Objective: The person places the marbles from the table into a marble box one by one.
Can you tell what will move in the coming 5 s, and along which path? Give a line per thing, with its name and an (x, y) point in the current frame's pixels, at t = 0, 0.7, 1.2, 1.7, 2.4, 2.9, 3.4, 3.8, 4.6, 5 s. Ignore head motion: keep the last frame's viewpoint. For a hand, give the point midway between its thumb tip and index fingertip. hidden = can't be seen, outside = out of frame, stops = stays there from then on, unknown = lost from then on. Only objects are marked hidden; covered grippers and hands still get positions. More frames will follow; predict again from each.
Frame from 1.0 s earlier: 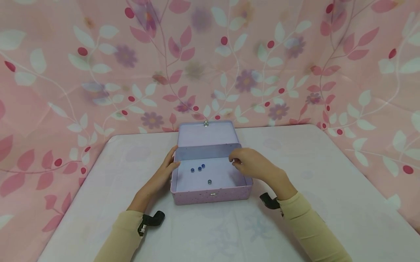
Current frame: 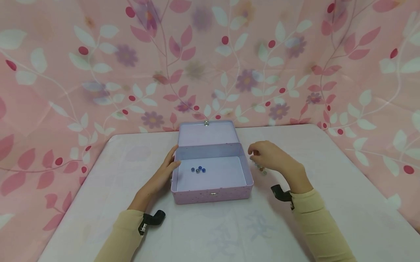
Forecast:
right hand: (250, 157) (264, 172) (264, 173) (265, 175) (263, 171) (260, 169) (256, 167) stops

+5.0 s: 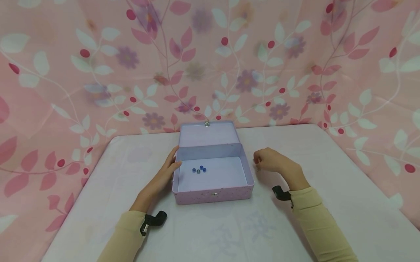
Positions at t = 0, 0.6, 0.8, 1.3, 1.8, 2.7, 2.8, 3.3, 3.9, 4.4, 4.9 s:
brownish glass marble: hidden hidden hidden hidden (257, 158) (242, 155) (239, 158) (226, 169) (223, 174) (224, 173) (220, 169)
right hand: (257, 166) (258, 169) (257, 169) (257, 168) (256, 162) (236, 160) (233, 162) (221, 174) (221, 180) (220, 177) (228, 160)

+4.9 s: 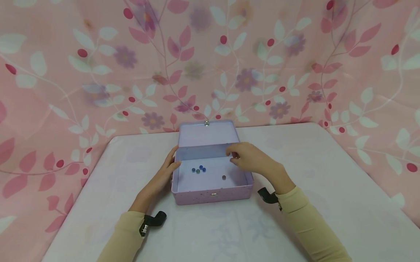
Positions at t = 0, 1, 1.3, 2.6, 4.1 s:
green glass marble: hidden hidden hidden (255, 152) (235, 157)
right hand: (228, 160) (253, 156) (254, 160) (253, 156) (231, 162)

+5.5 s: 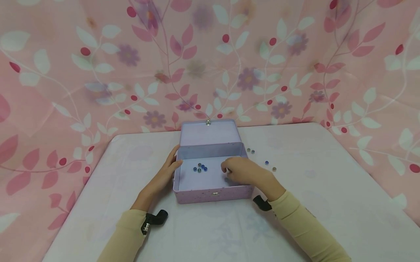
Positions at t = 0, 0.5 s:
right hand: (224, 176) (233, 163)

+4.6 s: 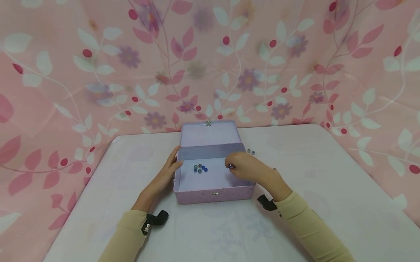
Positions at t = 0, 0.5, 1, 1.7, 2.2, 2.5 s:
right hand: (228, 170) (228, 175) (227, 176) (240, 156) (255, 153) (263, 158)

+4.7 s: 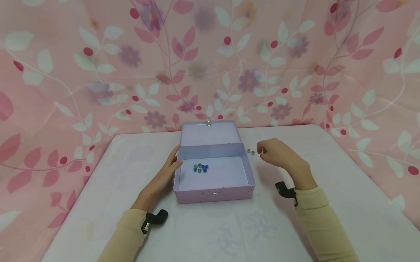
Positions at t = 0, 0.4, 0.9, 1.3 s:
amber glass marble: (262, 151) (254, 152) (238, 159) (232, 168)
right hand: (260, 155) (250, 155) (235, 163) (228, 171)

